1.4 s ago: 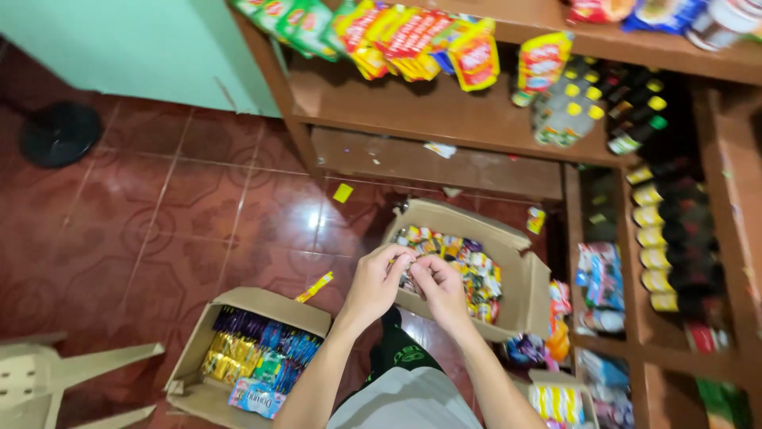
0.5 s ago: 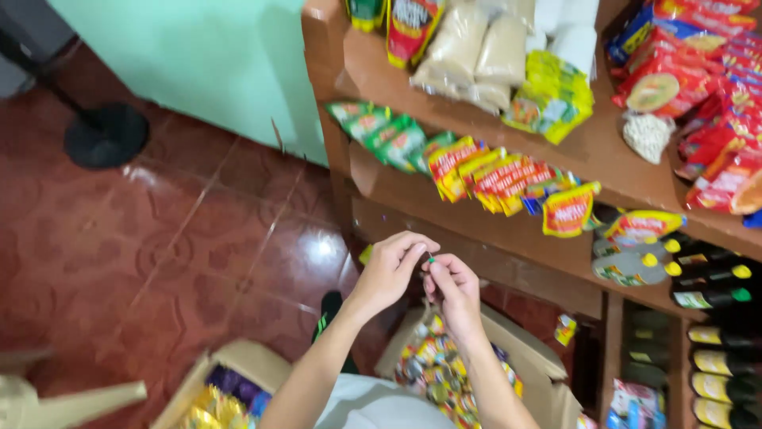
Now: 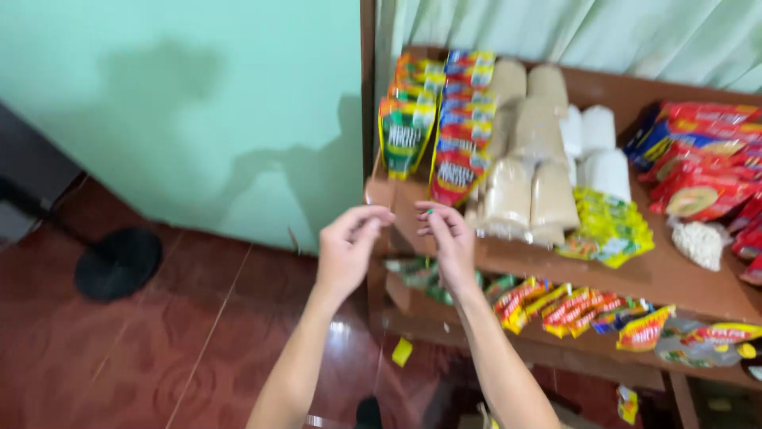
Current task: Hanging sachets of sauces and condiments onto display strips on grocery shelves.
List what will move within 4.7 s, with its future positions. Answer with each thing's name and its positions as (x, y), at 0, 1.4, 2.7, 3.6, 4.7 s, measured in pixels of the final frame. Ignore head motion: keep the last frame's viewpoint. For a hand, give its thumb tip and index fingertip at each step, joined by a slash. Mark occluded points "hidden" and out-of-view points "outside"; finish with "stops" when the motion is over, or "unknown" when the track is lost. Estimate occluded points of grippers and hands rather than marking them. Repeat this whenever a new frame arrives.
green Datu Puti vinegar pouch: (405, 137) (437, 155) outside hidden hidden
green push pin: (430, 212) (455, 192) hidden hidden hidden
left hand: (377, 223)/(386, 214) (414, 128)/(421, 122) outside unknown
right hand: (433, 214)/(423, 211) (457, 199)/(447, 204) unknown

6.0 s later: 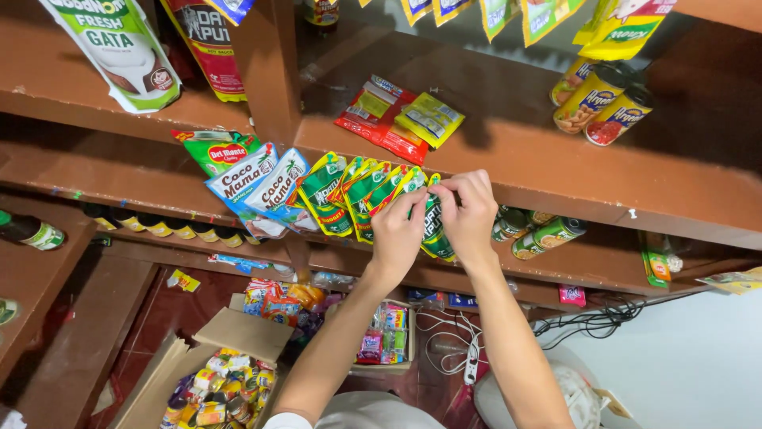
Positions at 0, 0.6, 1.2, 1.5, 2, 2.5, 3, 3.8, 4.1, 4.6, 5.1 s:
left hand: (424, 198)/(422, 190) (423, 196)/(420, 190) (421, 190)/(418, 183) (420, 191)/(418, 184) (417, 200)/(403, 182) (409, 222)/(406, 211) (559, 250)/(562, 232) (582, 205)/(595, 213) (593, 221)/(610, 226) (516, 287)/(521, 276) (323, 419)/(326, 398)
right hand: (434, 185)/(442, 186) (434, 183)/(440, 185) (436, 182)/(441, 182) (437, 178)/(441, 178) (439, 188)/(445, 182) (442, 222)/(451, 219) (593, 237)/(595, 244) (619, 205)/(601, 210) (608, 235)/(598, 246) (524, 283)/(509, 287) (335, 420)/(320, 422)

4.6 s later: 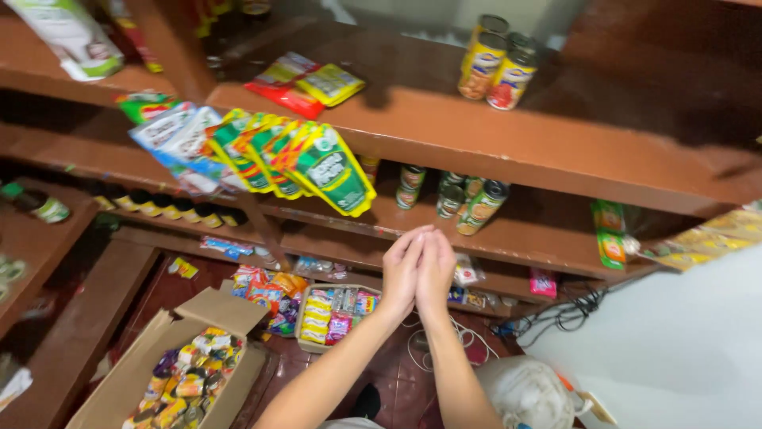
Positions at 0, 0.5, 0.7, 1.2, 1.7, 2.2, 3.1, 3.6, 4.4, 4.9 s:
left hand: (422, 238)/(431, 230) (241, 351)/(248, 336) (163, 420)/(171, 401) outside outside outside unknown
right hand: (432, 235)/(419, 240) (245, 347)/(236, 352) (166, 414)/(158, 422) outside outside outside unknown

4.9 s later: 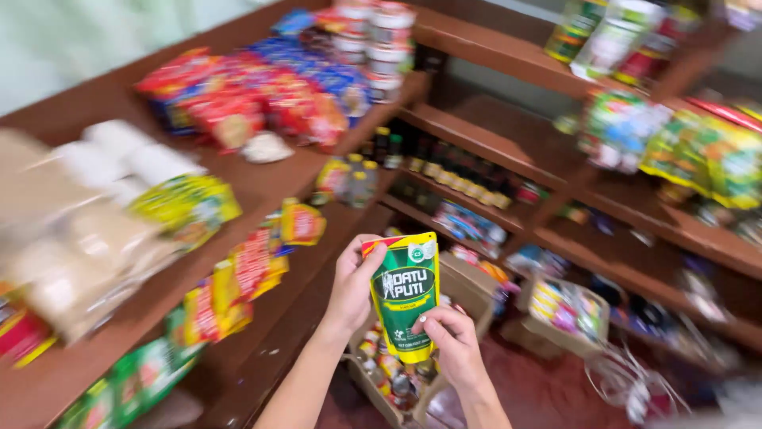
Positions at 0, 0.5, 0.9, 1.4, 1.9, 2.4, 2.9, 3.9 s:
green Datu Puti vinegar pouch: (406, 294) (562, 330) (629, 349) (697, 319) (730, 262) outside outside outside
white push pin: (423, 318) (566, 359) (704, 357) (745, 315) outside outside outside outside
left hand: (379, 245)/(383, 245) (558, 290)/(587, 299) (631, 331)/(642, 335) (710, 309)/(721, 310) (735, 251)/(745, 260) outside outside outside
right hand: (427, 322)/(419, 328) (570, 364)/(558, 369) (705, 363)/(701, 362) (745, 319)/(740, 321) outside outside outside outside

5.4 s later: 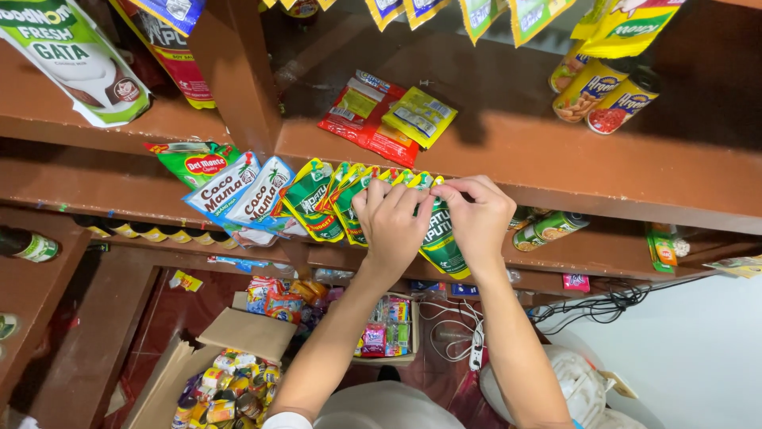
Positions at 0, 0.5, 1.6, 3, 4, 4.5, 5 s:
small pale push pin: hidden hidden hidden hidden outside (354, 344) outside
left hand: (431, 197)/(423, 200) (433, 194)/(423, 198) (411, 205)/(407, 188) outside outside (353, 384)/(348, 368) outside
right hand: (439, 186)/(446, 182) (438, 181)/(447, 178) (456, 211)/(473, 198) outside outside (372, 338)/(355, 353) outside

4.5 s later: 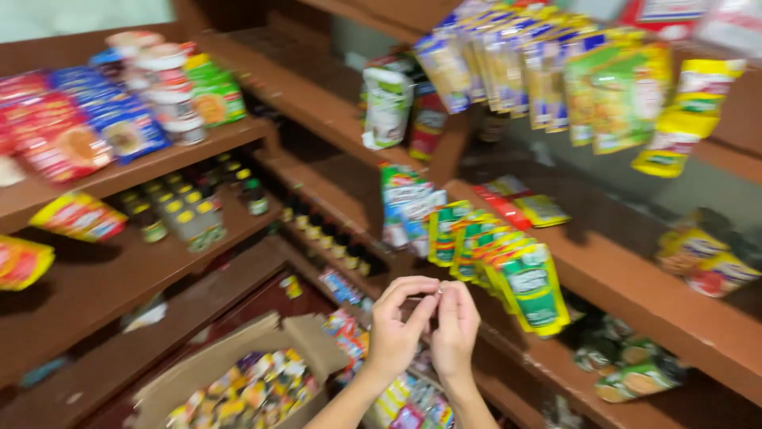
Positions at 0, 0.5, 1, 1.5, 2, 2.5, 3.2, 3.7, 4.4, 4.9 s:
green Datu Puti vinegar pouch: hidden hidden hidden outside outside outside outside outside outside (31, 416)
small pale push pin: (439, 290) (147, 428) outside outside outside outside outside outside outside (95, 390)
left hand: (433, 298)/(435, 288) outside outside outside outside outside outside outside outside (39, 388)/(52, 377)
right hand: (453, 290)/(436, 298) (157, 424)/outside outside outside outside outside outside outside outside (91, 399)/(97, 404)

